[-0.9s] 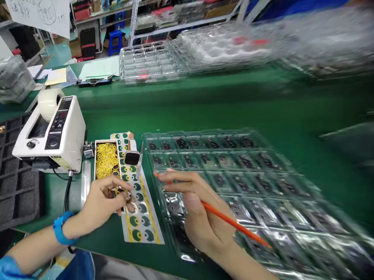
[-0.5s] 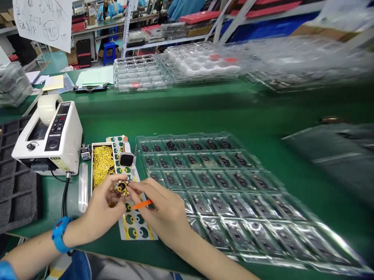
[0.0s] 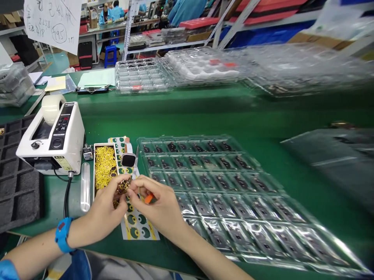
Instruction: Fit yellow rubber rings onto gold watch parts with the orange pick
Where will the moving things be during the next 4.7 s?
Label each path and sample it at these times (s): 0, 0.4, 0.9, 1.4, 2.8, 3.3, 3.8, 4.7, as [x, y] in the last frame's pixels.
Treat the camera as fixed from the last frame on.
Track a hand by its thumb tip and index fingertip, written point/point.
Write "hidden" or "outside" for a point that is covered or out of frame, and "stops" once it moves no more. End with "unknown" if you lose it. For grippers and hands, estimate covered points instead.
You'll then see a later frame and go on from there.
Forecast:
orange pick: [148, 198] [128, 201] [184, 145] [168, 150] [156, 183] [152, 184] [146, 184] [150, 200]
gold watch case: [123, 187] [99, 163] [105, 168] [114, 177] [130, 186] [129, 186] [127, 184] [128, 187]
left hand: [123, 195]/[131, 176] [107, 169]/[101, 154] [113, 175]/[107, 159] [124, 182]/[126, 171] [129, 197]/[140, 173] [129, 197]/[137, 176] [130, 184]/[132, 176] [135, 187]/[127, 181]
right hand: [131, 189]/[132, 197] [122, 195]/[127, 203] [176, 149]/[176, 149] [169, 150]/[167, 156] [136, 184]/[137, 192] [135, 182]/[137, 191] [132, 182]/[133, 182] [135, 184]/[132, 184]

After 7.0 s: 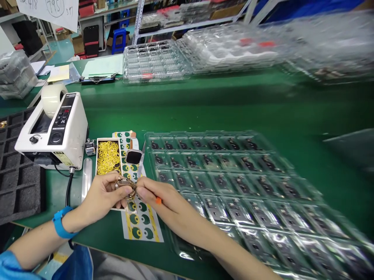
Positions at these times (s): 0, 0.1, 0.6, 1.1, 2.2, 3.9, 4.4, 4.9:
orange pick: [158, 201] [159, 196] [161, 199] [166, 199] [157, 191] hidden hidden hidden
gold watch case: [126, 187] [126, 185] [132, 182] [135, 179] [133, 193] hidden [172, 121] [172, 121]
gold watch case: hidden hidden hidden hidden hidden hidden outside [85, 174]
left hand: [139, 188]/[127, 192] [135, 184]/[125, 193] [97, 193]/[99, 177] [41, 160]/[41, 170] [132, 192]/[126, 204] outside outside [82, 171]/[87, 158]
right hand: [136, 185]/[147, 204] [137, 179]/[152, 202] [133, 194]/[138, 202] [139, 194]/[142, 201] [143, 191]/[150, 207] unknown

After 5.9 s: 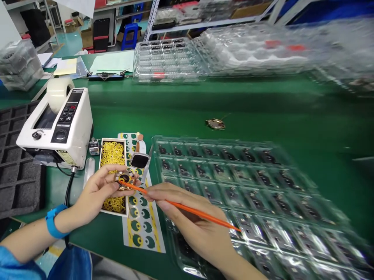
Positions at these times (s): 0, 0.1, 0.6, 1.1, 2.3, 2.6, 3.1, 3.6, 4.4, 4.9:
orange pick: [180, 206] [182, 208] [191, 238] [170, 221] [150, 225] [145, 204] [157, 205] [147, 209] [131, 211] [234, 195]
gold watch case: [125, 180] [123, 178] [117, 176] [124, 182] [123, 191] [126, 192] [125, 186] [127, 196] [105, 165] [108, 169]
left hand: [122, 182]/[127, 170] [122, 181]/[127, 170] [126, 183]/[119, 168] [136, 194]/[127, 173] [131, 194]/[128, 185] [126, 202]/[135, 183] [122, 197]/[131, 179] [128, 205]/[139, 185] [110, 171]/[106, 155] [112, 172]/[107, 158]
right hand: [157, 197]/[145, 198] [158, 200]/[144, 200] [157, 217]/[140, 212] [147, 201]/[136, 197] [144, 201]/[135, 198] [138, 191]/[134, 192] [138, 191]/[136, 200] [137, 190]/[134, 197] [128, 200]/[128, 207] [223, 192]/[213, 193]

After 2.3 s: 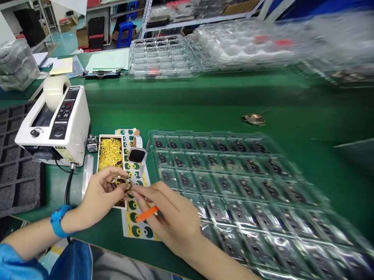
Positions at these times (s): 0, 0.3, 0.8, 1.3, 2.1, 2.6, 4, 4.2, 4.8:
orange pick: [147, 214] [143, 195] [154, 196] [144, 200] [130, 203] [226, 183] [178, 214] [173, 232] [165, 184]
gold watch case: [121, 184] [124, 185] [123, 180] [126, 189] [104, 160] [106, 163] [125, 181] [133, 189] [133, 184]
small dark watch module: hidden hidden hidden hidden hidden hidden [130, 193] [136, 199] [133, 186]
left hand: [130, 187]/[127, 178] [125, 195]/[133, 176] [121, 190]/[128, 173] [127, 198]/[136, 178] [108, 165]/[104, 151] [110, 166]/[105, 153] [133, 191]/[124, 199] [133, 194]/[133, 192] [129, 191]/[139, 169]
right hand: [141, 192]/[133, 190] [136, 184]/[132, 184] [135, 183]/[134, 192] [135, 182]/[132, 189] [127, 194]/[127, 200] [216, 181]/[207, 183] [150, 189]/[137, 189] [153, 192]/[139, 197] [141, 183]/[141, 192]

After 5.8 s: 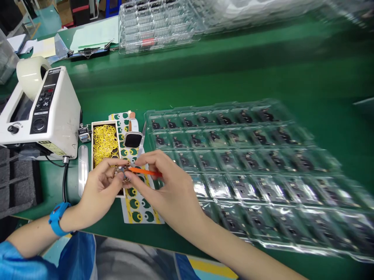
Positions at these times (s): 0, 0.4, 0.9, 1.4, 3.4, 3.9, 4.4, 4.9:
orange pick: [146, 172] [143, 172] [152, 195] [147, 196] [162, 191] [155, 174] [151, 171] [150, 171]
gold watch case: [123, 173] [122, 173] [125, 176] [125, 179] [135, 161] [128, 171] [128, 175] [130, 175]
left hand: [134, 173]/[129, 165] [123, 174]/[128, 176] [133, 180]/[121, 172] [129, 182]/[129, 170] [27, 158]/[34, 168] [86, 171]/[82, 190] [128, 177]/[119, 194] [123, 175]/[119, 191]
right hand: [132, 171]/[135, 174] [133, 171]/[133, 177] [134, 177]/[126, 175] [134, 179]/[125, 178] [133, 186]/[133, 188] [138, 178]/[137, 189] [136, 177]/[139, 187] [134, 176]/[139, 186]

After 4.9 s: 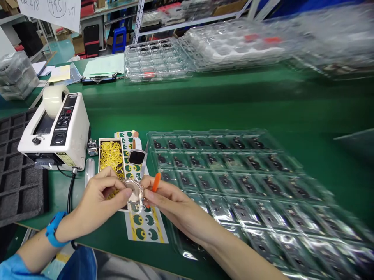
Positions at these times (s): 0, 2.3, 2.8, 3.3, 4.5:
orange pick: [155, 186] hidden [183, 202] [158, 223] [166, 232]
gold watch case: [134, 191] [175, 120] stops
gold watch case: hidden [29, 195] [122, 170] [121, 172] [118, 174]
left hand: [131, 188]/[126, 203] [19, 192]/[19, 196] [123, 170]/[122, 157] [122, 172]/[122, 161] [125, 178]/[123, 164]

